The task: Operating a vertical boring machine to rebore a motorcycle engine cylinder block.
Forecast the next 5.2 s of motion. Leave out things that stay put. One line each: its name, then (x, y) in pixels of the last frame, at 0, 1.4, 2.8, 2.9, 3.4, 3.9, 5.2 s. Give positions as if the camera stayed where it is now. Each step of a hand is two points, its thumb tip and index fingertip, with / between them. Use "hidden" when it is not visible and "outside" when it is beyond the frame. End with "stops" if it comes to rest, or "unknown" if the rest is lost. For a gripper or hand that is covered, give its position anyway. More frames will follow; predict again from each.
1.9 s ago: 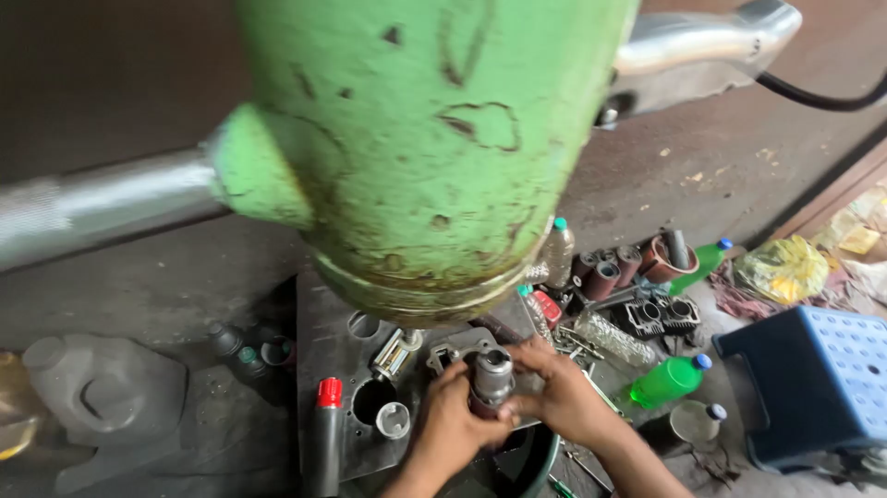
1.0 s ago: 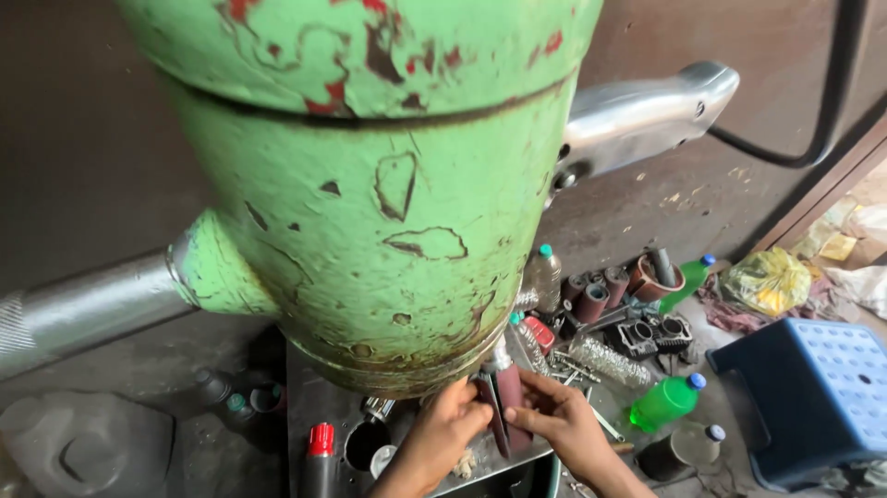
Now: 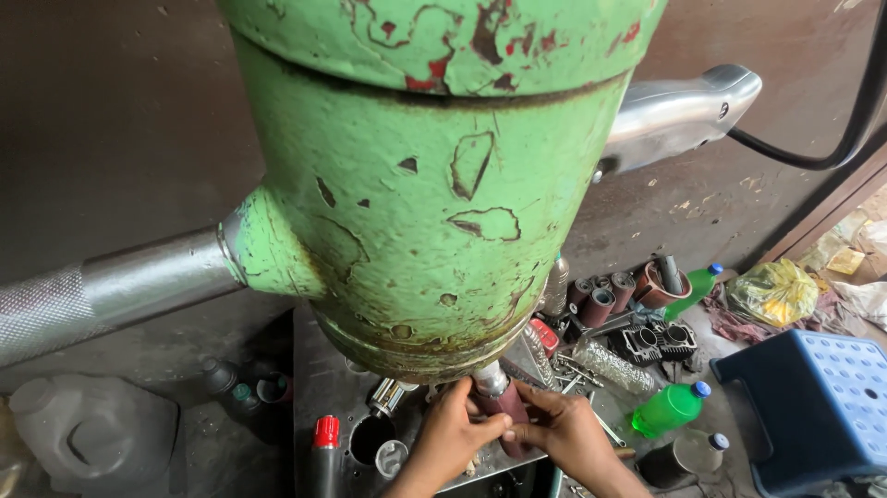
honing mandrel wrapped in maroon sandpaper: (503, 405) (488, 395) (474, 386) (472, 391) (470, 390) (466, 392) hidden
left hand: (505, 422)/(488, 385) (496, 406)/(473, 360) (482, 396)/(462, 363) (481, 396)/(464, 358) (471, 401)/(470, 362) (488, 402)/(459, 382) (455, 417)/(437, 374)
right hand: (510, 434)/(514, 383) (490, 383)/(493, 341) (472, 378)/(481, 370) (477, 384)/(457, 375) (475, 388)/(472, 375) (467, 386)/(472, 372) (460, 406)/(476, 380)

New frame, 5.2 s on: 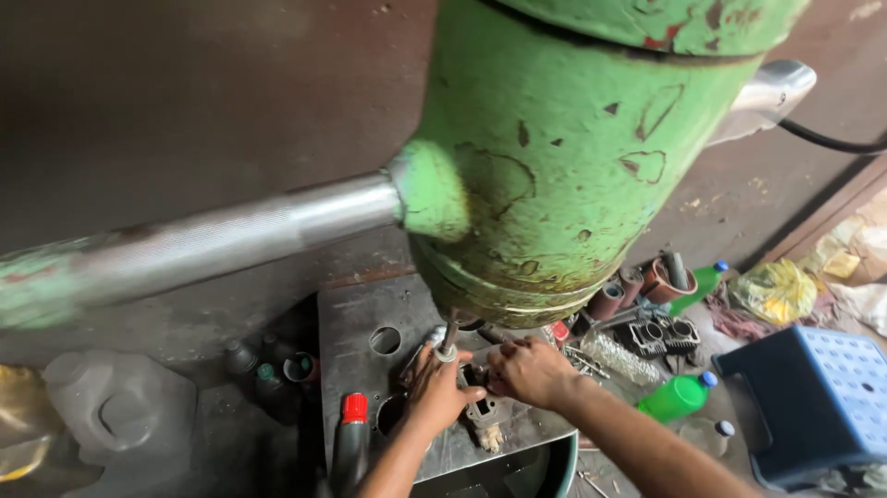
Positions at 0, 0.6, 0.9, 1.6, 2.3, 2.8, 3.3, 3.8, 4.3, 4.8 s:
large green two-handled drill: (568, 138) (568, 138) (568, 138) (568, 138) (568, 138) (593, 131) (557, 187) (493, 205) (551, 187) (581, 191)
grey cylindrical tool with red tip: (351, 444) (351, 444) outside (355, 383) (347, 390) stops
left hand: (482, 396)/(465, 357) (437, 432)/(438, 424) (389, 445)/(362, 417) (366, 420)/(336, 371) (469, 374)/(422, 292) (537, 336)/(519, 280) (545, 319)/(521, 282) (514, 331)/(498, 316) (506, 318)/(485, 275) (392, 233)/(387, 232)
right hand: (489, 385)/(502, 363) (513, 388)/(504, 363) (516, 378)/(519, 359) (517, 389)/(520, 369) (513, 391)/(516, 383) (686, 269)/(743, 75) (634, 283)/(678, 200) (600, 281)/(655, 215) (615, 275)/(670, 211) (665, 215)/(675, 177)

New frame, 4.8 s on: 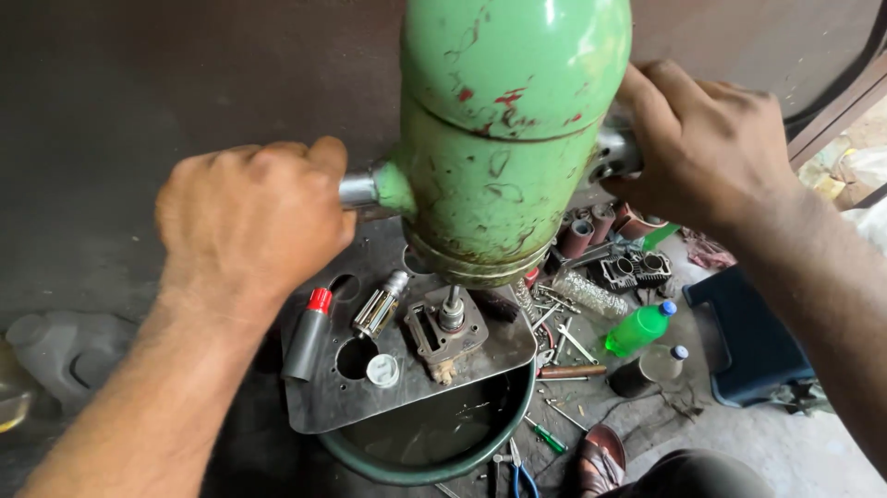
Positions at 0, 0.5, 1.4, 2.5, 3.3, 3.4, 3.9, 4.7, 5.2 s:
large green two-handled drill: (502, 127) (505, 119) (498, 138) (504, 159) (499, 99) (504, 92) (503, 139) (499, 194) (509, 133)
honing mandrel wrapped in maroon sandpaper: (452, 317) (452, 316) (451, 321) (451, 326) (455, 321) (456, 319) (452, 328) (458, 334) (449, 324)
left hand: (314, 182)/(309, 181) (308, 171)/(310, 180) (306, 197)/(314, 204) (319, 214)/(320, 218) (322, 181)/(306, 174) (318, 176)/(307, 171) (329, 168)/(322, 189) (318, 234)/(329, 251) (324, 186)/(318, 190)
right hand: (616, 155)/(630, 111) (604, 135)/(620, 91) (612, 148)/(613, 110) (619, 165)/(616, 144) (632, 117)/(614, 59) (639, 122)/(620, 57) (631, 164)/(613, 97) (611, 198)/(599, 145) (646, 161)/(628, 114)

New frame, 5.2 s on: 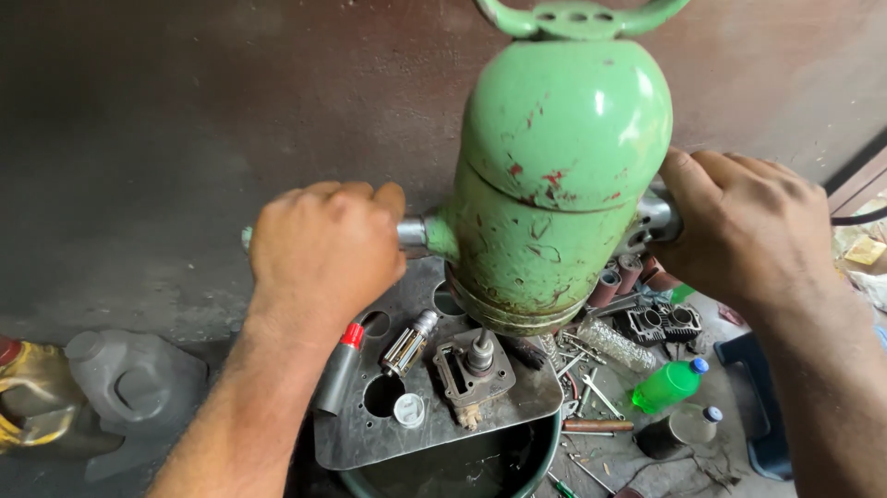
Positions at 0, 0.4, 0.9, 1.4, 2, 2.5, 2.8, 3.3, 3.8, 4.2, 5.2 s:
large green two-handled drill: (554, 187) (553, 166) (550, 178) (562, 165) (534, 174) (550, 184) (546, 192) (563, 182) (548, 149) (564, 171) (547, 193)
ribbed plastic oil bottle with teal cap: hidden hidden hidden hidden (614, 397) (568, 432) (570, 432) (595, 383) (622, 332) (642, 294) (584, 408)
left hand: (379, 226)/(373, 230) (377, 209)/(383, 215) (387, 220)/(384, 222) (370, 219)/(370, 209) (373, 226)/(378, 215) (399, 249)/(385, 241) (397, 257)/(378, 250) (376, 227)/(387, 235) (405, 179)/(393, 227) (385, 218)/(390, 239) (388, 248)/(389, 246)
right hand: (683, 216)/(667, 173) (679, 182)/(665, 154) (543, 316)/(561, 275) (540, 269)/(548, 238) (579, 393)/(563, 353) (576, 443)/(574, 411) (579, 449)/(576, 412) (559, 317)/(542, 294) (533, 289)/(512, 267) (556, 306)/(528, 274) (593, 444)/(597, 399)

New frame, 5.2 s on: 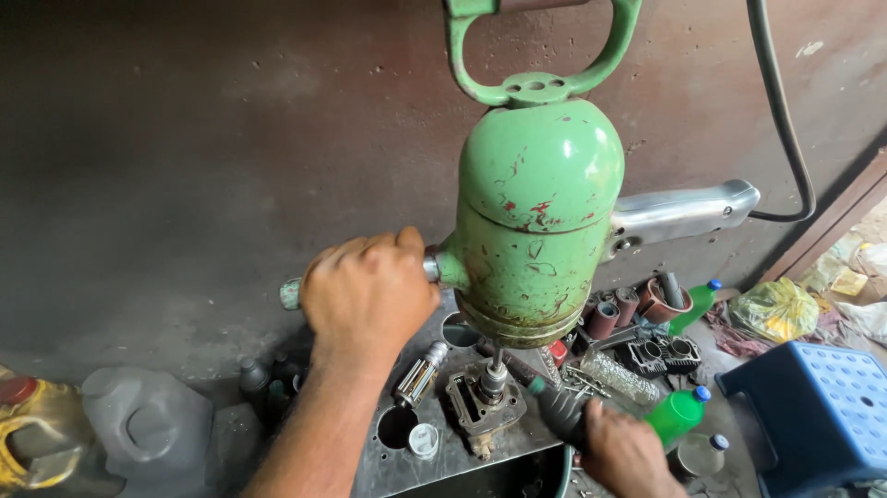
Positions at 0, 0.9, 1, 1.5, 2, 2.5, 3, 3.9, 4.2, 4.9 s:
large green two-handled drill: (535, 219) (530, 218) (533, 229) (534, 232) (519, 222) (543, 213) (533, 216) (532, 234) (525, 235) (527, 265)
left hand: (403, 270)/(404, 268) (398, 260)/(400, 254) (394, 267)/(399, 263) (400, 276)/(404, 270) (381, 261)/(385, 255) (413, 263)/(407, 266) (394, 261)/(398, 267) (402, 282)/(405, 287) (393, 281)/(402, 292) (408, 307)/(412, 310)
right hand: (595, 457)/(596, 413) (515, 404)/(524, 361) (512, 406)/(519, 360) (473, 374)/(486, 371) (597, 300)/(632, 202) (620, 223)/(629, 191) (626, 237)/(620, 188) (619, 243)/(614, 208) (615, 239)/(609, 208) (623, 262)/(605, 227)

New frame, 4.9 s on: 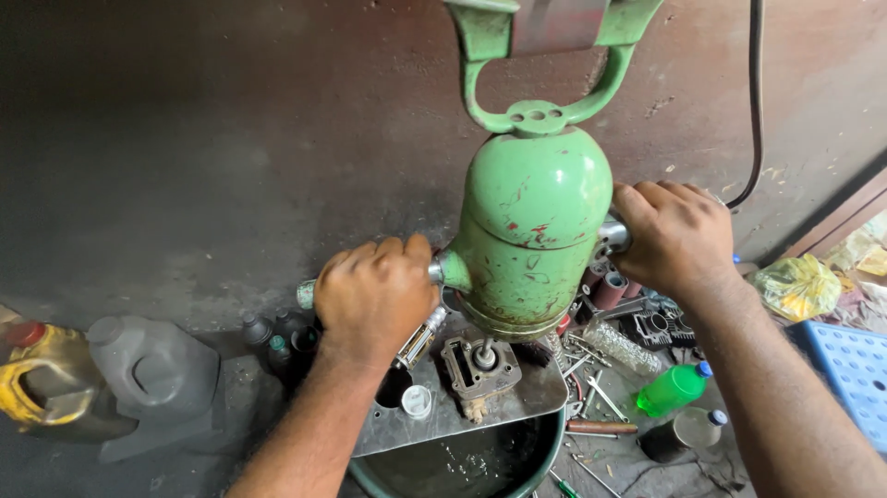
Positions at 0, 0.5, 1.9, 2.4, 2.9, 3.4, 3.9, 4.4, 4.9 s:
large green two-handled drill: (531, 232) (536, 222) (539, 178) (535, 207) (535, 217) (541, 213) (532, 184) (534, 174) (526, 217)
honing mandrel wrapped in maroon sandpaper: (484, 358) (481, 360) (471, 335) (475, 348) (478, 347) (477, 348) (470, 344) (476, 334) (474, 353)
left hand: (405, 269)/(410, 272) (406, 257)/(404, 255) (392, 220)/(394, 229) (396, 244)/(400, 255) (400, 256)/(404, 265) (411, 262)/(408, 260) (402, 230)/(395, 224) (388, 219)/(392, 224) (391, 241)/(393, 245)
right hand: (632, 235)/(616, 197) (638, 233)/(628, 203) (628, 186)/(632, 161) (621, 209)/(621, 184) (630, 231)/(622, 197) (624, 219)/(625, 190) (627, 198)/(626, 165) (639, 189)/(635, 166) (630, 222)/(613, 186)

